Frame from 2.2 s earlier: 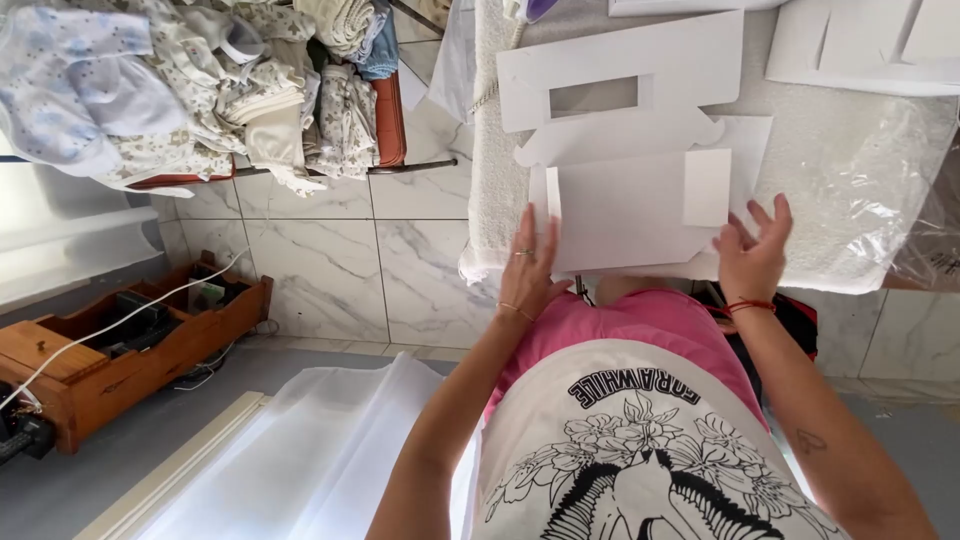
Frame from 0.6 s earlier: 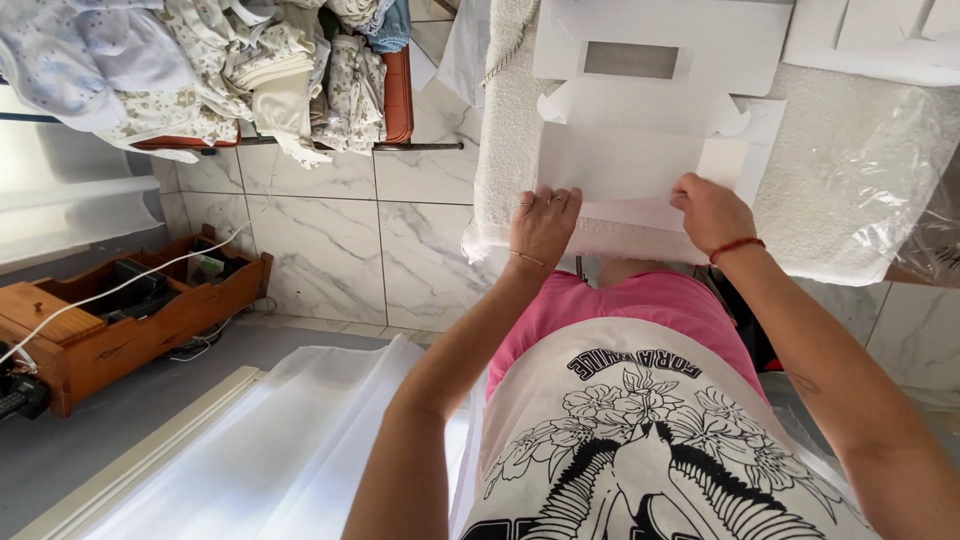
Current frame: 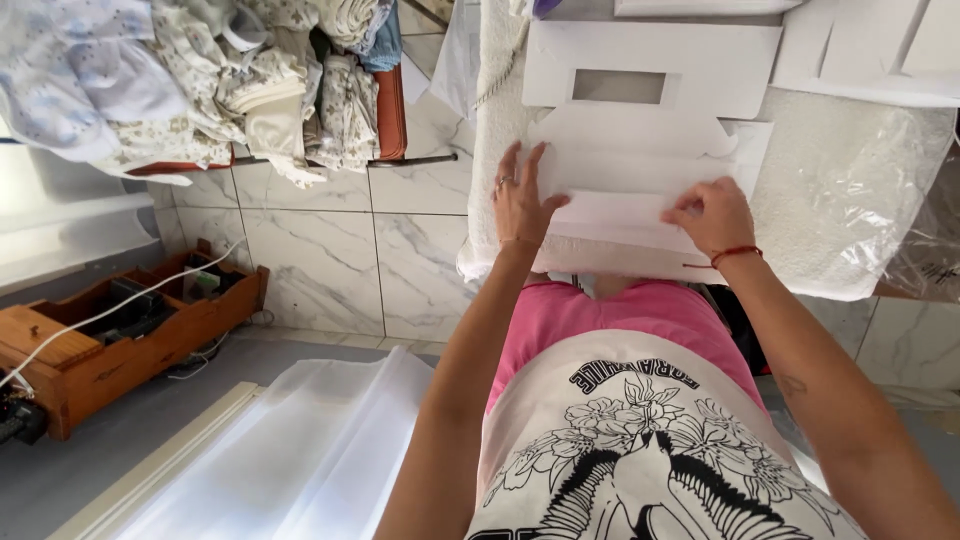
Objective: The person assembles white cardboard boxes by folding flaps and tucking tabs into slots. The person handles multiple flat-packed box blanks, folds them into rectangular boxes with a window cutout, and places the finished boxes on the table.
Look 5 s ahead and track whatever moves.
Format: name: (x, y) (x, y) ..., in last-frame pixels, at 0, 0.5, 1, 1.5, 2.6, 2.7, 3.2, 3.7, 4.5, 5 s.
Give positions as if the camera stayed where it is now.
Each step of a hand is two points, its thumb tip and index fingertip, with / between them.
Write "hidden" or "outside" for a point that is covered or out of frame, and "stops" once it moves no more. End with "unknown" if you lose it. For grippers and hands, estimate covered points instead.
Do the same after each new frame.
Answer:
white cardboard box with window cutout: (639, 132) (613, 182) (611, 196) (604, 195) (605, 189) (597, 198) (589, 202) (602, 195) stops
left hand: (565, 200)/(541, 146) (529, 209)/(505, 184) (534, 213)/(538, 195) (587, 233)/(587, 169) (568, 97)/(571, 66) (549, 125)/(530, 78) (511, 204)/(486, 180) (569, 171)/(554, 159) (532, 150)/(509, 107) (553, 153)/(520, 95)
right hand: (665, 217)/(680, 210) (706, 188)/(719, 177) (687, 200)/(692, 192) (617, 237)/(634, 198) (590, 189)/(619, 151) (618, 174)/(625, 146) (615, 174)/(600, 100) (619, 144)/(626, 111) (630, 131)/(617, 86) (646, 111)/(685, 69)

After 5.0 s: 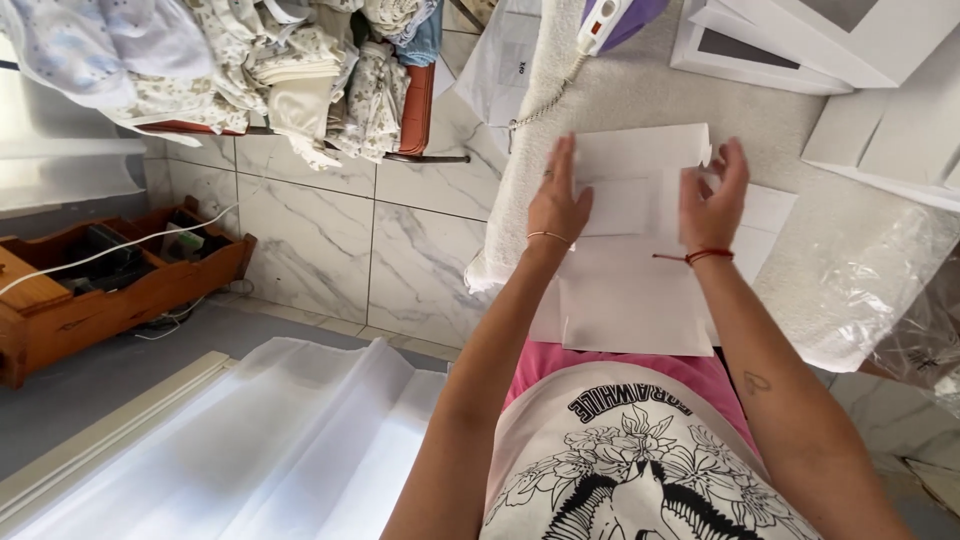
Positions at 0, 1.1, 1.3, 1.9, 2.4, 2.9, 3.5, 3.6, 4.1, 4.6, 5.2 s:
white cardboard box with window cutout: (633, 240) (660, 205) (650, 174) (636, 177) (638, 187) (634, 187) (643, 194) (636, 191) (647, 197) stops
left hand: (590, 195)/(570, 136) (554, 180)/(552, 142) (557, 155)/(539, 101) (752, 252)/(757, 238) (711, 262)/(700, 226) (700, 270)/(704, 255) (520, 270)/(569, 248) (542, 266)/(561, 265) (580, 260)/(583, 252) (590, 261)/(589, 257) (587, 272)/(585, 272)
right hand: (688, 174)/(733, 142) (768, 265)/(762, 264) (735, 278)/(740, 267) (724, 295)/(729, 296) (717, 297)/(728, 300) (707, 278)/(715, 279) (564, 297)/(586, 273) (563, 290)/(578, 281) (582, 307)/(586, 312) (590, 298)/(595, 298) (576, 292)/(610, 287)

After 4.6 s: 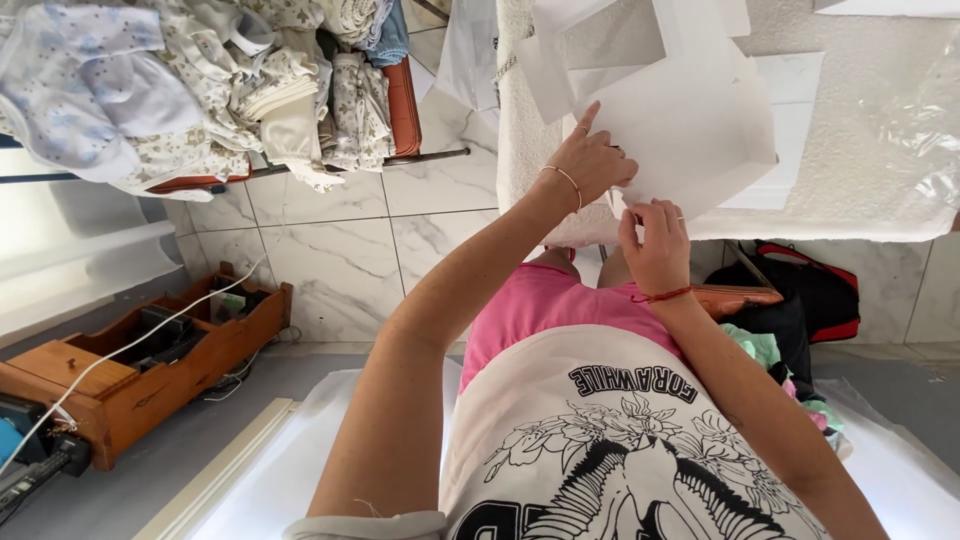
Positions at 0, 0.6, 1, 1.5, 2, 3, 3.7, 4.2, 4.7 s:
white cardboard box with window cutout: (663, 90) (665, 80) (648, 100) (640, 109) (642, 132) (652, 175) (663, 200) (657, 190) (653, 86)
left hand: (617, 181)/(614, 178) (616, 189)/(614, 189) (551, 153)/(535, 156) (740, 169)/(696, 165) (698, 195)/(689, 193) (717, 204)/(706, 185) (703, 202)/(690, 191) (692, 202)/(674, 187) (679, 179)/(682, 169)
right hand: (626, 214)/(632, 212) (609, 206)/(645, 190) (780, 106)/(763, 109) (710, 114)/(726, 100) (707, 142)/(721, 134) (734, 176)/(742, 156) (716, 181)/(728, 176) (719, 164)/(730, 156) (695, 136)/(724, 103)

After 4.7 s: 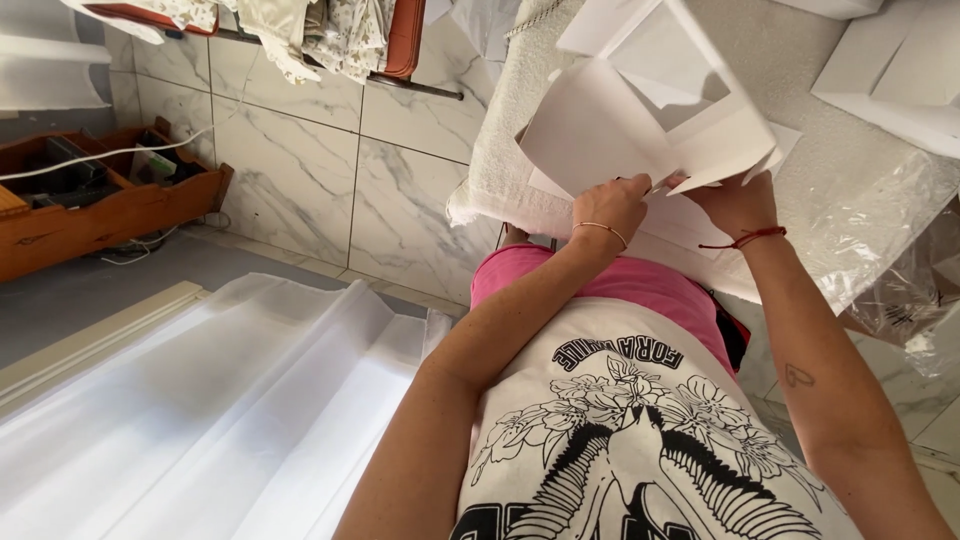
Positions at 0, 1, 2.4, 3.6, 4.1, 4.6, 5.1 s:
white cardboard box with window cutout: (642, 112) (639, 151) (652, 172) (616, 191) (619, 183) (638, 185) (651, 186)
left hand: (634, 208)/(639, 200) (659, 183)/(662, 182) (546, 195)/(536, 177) (538, 189)/(534, 192) (540, 200)/(526, 187) (568, 128)/(565, 120) (578, 140)/(575, 147)
right hand: (658, 175)/(693, 155) (665, 198)/(697, 181) (570, 182)/(547, 173) (561, 145)/(540, 162) (546, 194)/(543, 192) (617, 154)/(606, 112) (660, 66)/(655, 68)

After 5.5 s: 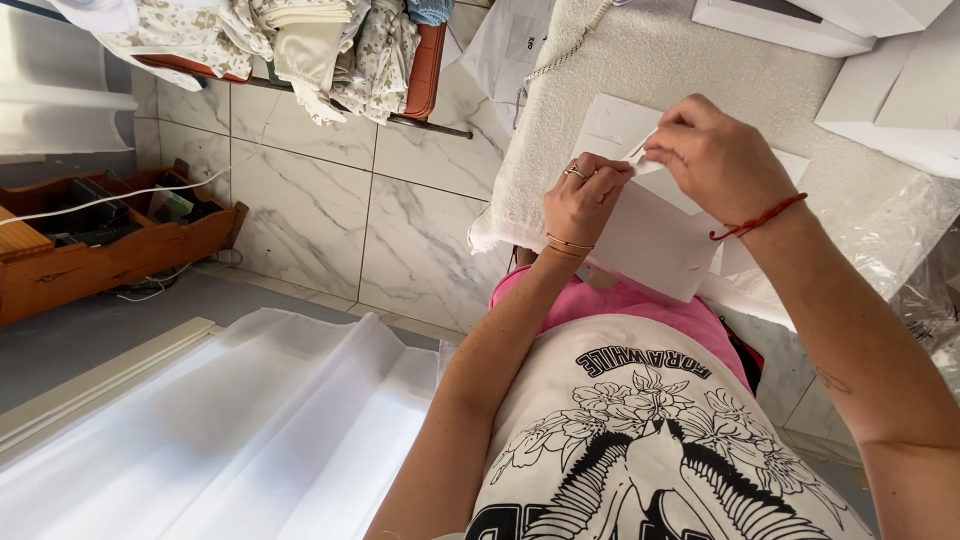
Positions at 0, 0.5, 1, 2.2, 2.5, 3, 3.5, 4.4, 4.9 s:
white cardboard box with window cutout: (682, 210) (685, 215) (686, 217) (668, 193) (653, 174) (647, 192) (654, 187) (648, 184) (639, 188)
left hand: (620, 163)/(619, 179) (631, 171)/(631, 190) (640, 173)/(643, 192) (713, 245)/(683, 231) (721, 234)/(708, 236) (711, 236)/(677, 251) (711, 230)/(703, 237) (714, 222)/(706, 229) (708, 220)/(702, 231)
right hand: (649, 153)/(654, 148) (661, 153)/(661, 155) (666, 148)/(667, 130) (743, 208)/(763, 184) (750, 208)/(756, 185) (727, 224)/(752, 192) (751, 223)/(763, 218) (752, 211)/(765, 209) (772, 231)/(738, 239)

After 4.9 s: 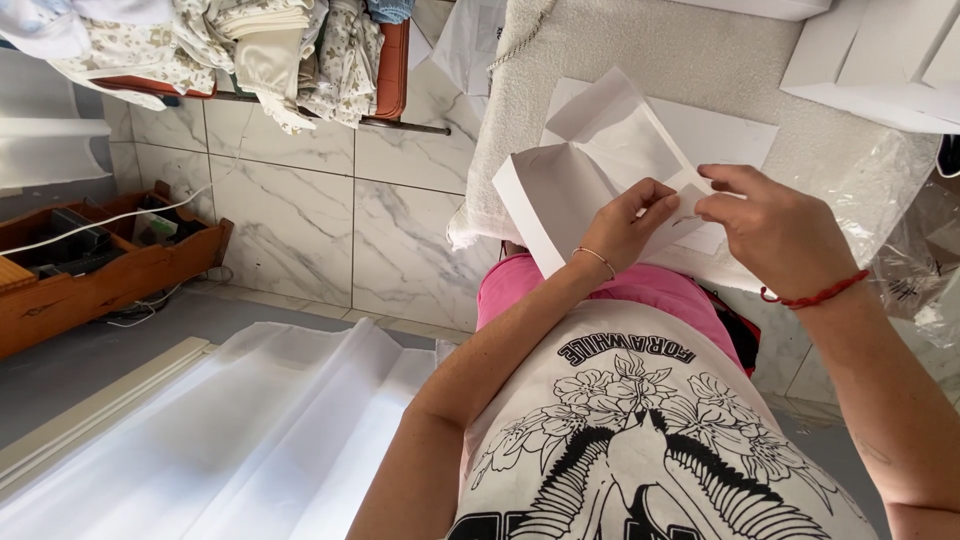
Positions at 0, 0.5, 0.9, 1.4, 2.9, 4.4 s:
white cardboard box with window cutout: (603, 174) (590, 175) (587, 163) (639, 158) (623, 200) (627, 189)
left hand: (674, 200)/(670, 212) (633, 245)/(659, 216) (650, 223)/(655, 209) (668, 199)/(669, 191) (550, 220)/(526, 167) (550, 181)/(537, 191)
right hand: (737, 206)/(704, 218) (725, 200)/(697, 220) (701, 186)/(699, 196) (720, 177)/(752, 103) (675, 251)/(675, 208) (653, 238)/(650, 200)

